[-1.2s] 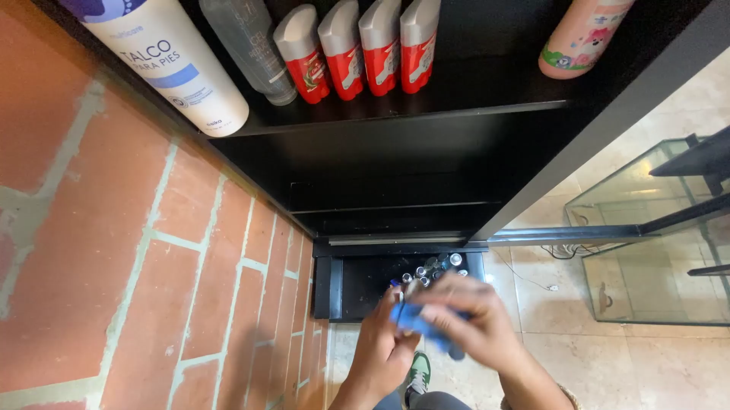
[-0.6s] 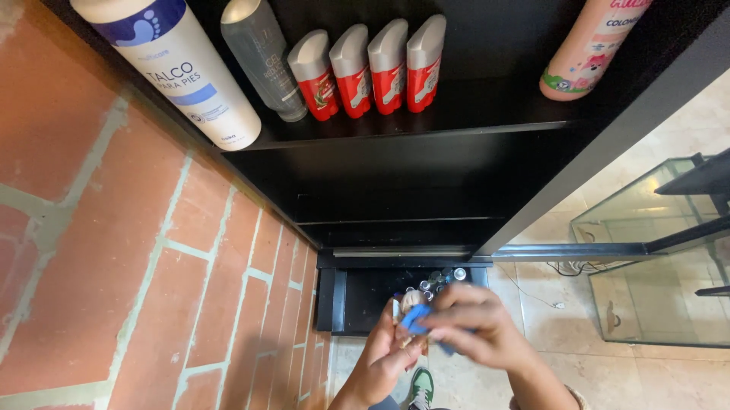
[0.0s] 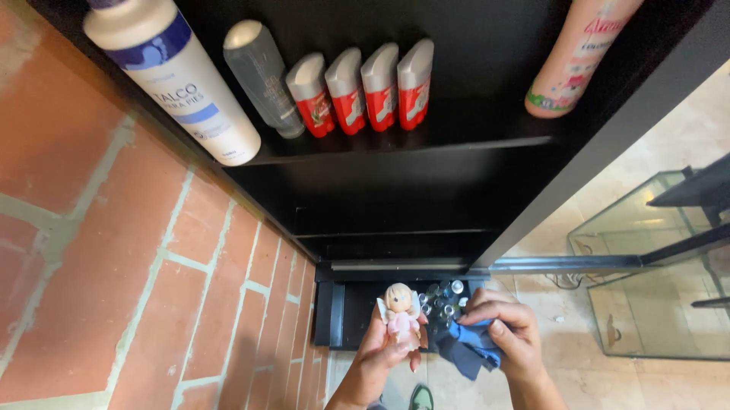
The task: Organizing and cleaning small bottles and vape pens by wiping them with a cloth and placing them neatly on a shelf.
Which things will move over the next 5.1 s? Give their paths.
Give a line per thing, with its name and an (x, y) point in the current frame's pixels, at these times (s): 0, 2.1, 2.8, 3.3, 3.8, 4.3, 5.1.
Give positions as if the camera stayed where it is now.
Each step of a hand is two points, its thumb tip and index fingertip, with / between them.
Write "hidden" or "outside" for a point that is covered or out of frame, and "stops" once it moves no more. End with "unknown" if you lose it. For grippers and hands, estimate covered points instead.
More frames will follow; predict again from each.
blue cleaning cloth: (470, 345) (518, 326) (489, 353) (458, 356) (454, 368) (454, 377) (448, 387)
pink angel figurine: (400, 317) (503, 96) stops
left hand: (407, 341)/(409, 299) (494, 131)/(478, 78) (381, 295)/(372, 280) (385, 318)/(381, 301) (396, 318)/(393, 292) (394, 313)/(396, 305) (384, 306)/(385, 299)
right hand: (488, 322)/(460, 324) (528, 329)/(511, 315) (511, 326)/(495, 326) (473, 332)/(462, 336) (462, 356)/(452, 359) (461, 371)/(452, 374) (451, 394)/(448, 383)

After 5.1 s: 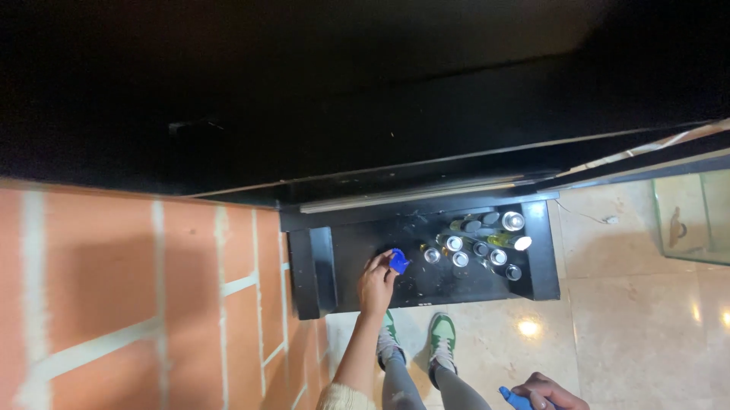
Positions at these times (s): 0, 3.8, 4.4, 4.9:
blue cleaning cloth: (514, 399) outside outside outside
right hand: outside/(512, 389) outside outside (678, 388)/(655, 373)

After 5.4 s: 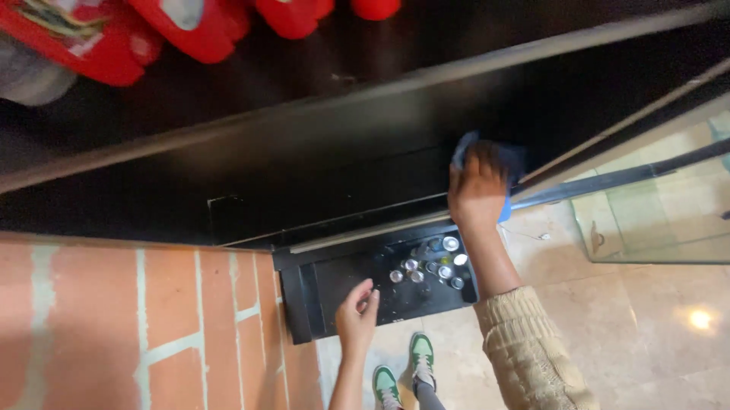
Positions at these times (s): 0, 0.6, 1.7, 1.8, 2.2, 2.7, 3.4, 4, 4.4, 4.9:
blue cleaning cloth: (493, 166) (304, 205) (347, 309) (367, 319) (434, 310) (448, 316) (407, 325) outside outside outside
slim silver-topped perfume bottle: (396, 276) (396, 276) (396, 276) (396, 276) (396, 276) (394, 278) (408, 351) outside outside outside
left hand: (374, 293)/(370, 281) (335, 323)/(335, 312) (343, 342)/(343, 332) (354, 340)/(353, 329) (391, 303)/(385, 286) (397, 282)/(396, 270) (410, 365)/(405, 346) outside outside outside
right hand: (453, 168)/(473, 144) (267, 218)/(255, 194) (336, 311)/(323, 302) (361, 314)/(351, 308) (444, 303)/(435, 297) (458, 303)/(452, 304) (434, 339)/(403, 299) outside/(399, 386) outside outside

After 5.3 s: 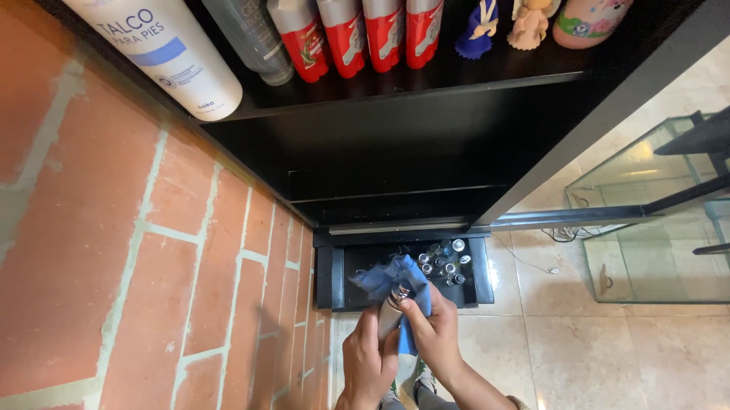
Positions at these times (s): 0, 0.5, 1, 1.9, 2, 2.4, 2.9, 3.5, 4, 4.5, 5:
blue cleaning cloth: (397, 285) (410, 293) (408, 297) (414, 331) (410, 333) (397, 337) (426, 321) (418, 297) (435, 298) (413, 321) (422, 330)
slim silver-topped perfume bottle: (390, 313) (388, 314) (407, 318) (420, 329) (414, 327) (395, 304) (399, 296) (405, 312) (400, 321) (402, 332) (410, 336)
left hand: (394, 327)/(384, 303) (397, 325)/(381, 311) (408, 324)/(423, 325) (370, 402)/(365, 343) (366, 402)/(358, 342) (336, 359)/(334, 322) (417, 301)/(408, 279) (432, 307)/(422, 307) (418, 315)/(407, 315) (408, 325)/(409, 329) (403, 343)/(413, 354)
right hand: (403, 297)/(408, 306) (402, 297)/(411, 311) (437, 276)/(398, 260) (405, 298)/(405, 300) (401, 307)/(400, 306) (384, 342)/(389, 306) (431, 316)/(425, 337) (425, 300)/(418, 319) (449, 286)/(431, 293) (412, 317)/(390, 292) (425, 315)/(389, 304)

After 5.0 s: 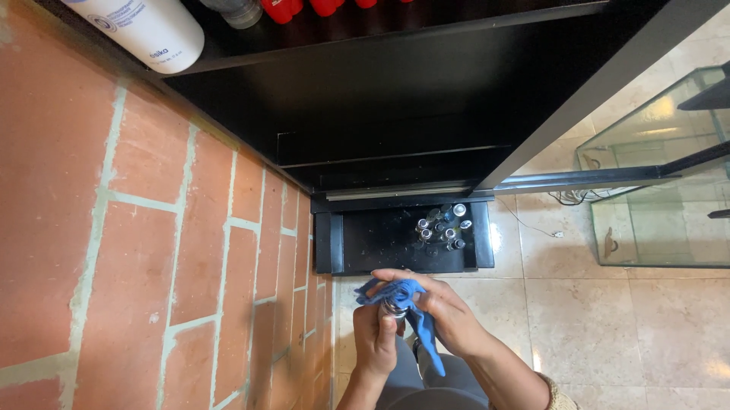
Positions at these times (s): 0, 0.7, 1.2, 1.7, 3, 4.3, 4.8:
blue cleaning cloth: (408, 305) (428, 295) (413, 295) (419, 296) (378, 304) (495, 246) (514, 271)
slim silver-topped perfume bottle: (394, 312) (405, 307) (404, 307) (411, 310) (376, 266) (466, 143) (512, 96)
left hand: (389, 316)/(402, 326) (390, 313)/(415, 315) (394, 303)/(412, 306) (397, 303)/(416, 283) (332, 323)/(341, 282) (483, 149)/(472, 145) (523, 104)/(511, 84)
right hand: (411, 289)/(374, 277) (438, 269)/(402, 252) (415, 289)/(391, 275) (412, 274)/(411, 281) (383, 304)/(375, 280) (511, 235)/(498, 245) (527, 259)/(518, 273)

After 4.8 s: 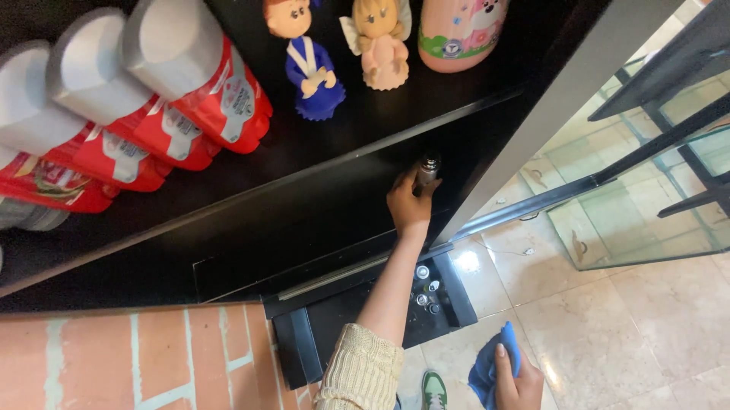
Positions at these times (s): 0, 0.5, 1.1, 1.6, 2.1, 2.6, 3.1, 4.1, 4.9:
blue cleaning cloth: (493, 364) (486, 363) (489, 372) (488, 389) (464, 379) (441, 381) outside outside outside
slim silver-topped perfume bottle: (422, 300) (422, 300) (422, 300) (397, 306) (388, 320) (392, 405) outside outside outside
left hand: (439, 181)/(421, 163) (436, 186)/(412, 169) (391, 306)/(386, 300) (407, 309)/(390, 304) (394, 318)/(386, 316) (386, 400)/(394, 384) outside outside outside
right hand: (502, 347)/(499, 364) (496, 344)/(490, 353) (499, 352)/(506, 381) (495, 374)/(493, 395) (485, 377)/(474, 363) (450, 391)/(441, 370) outside outside outside

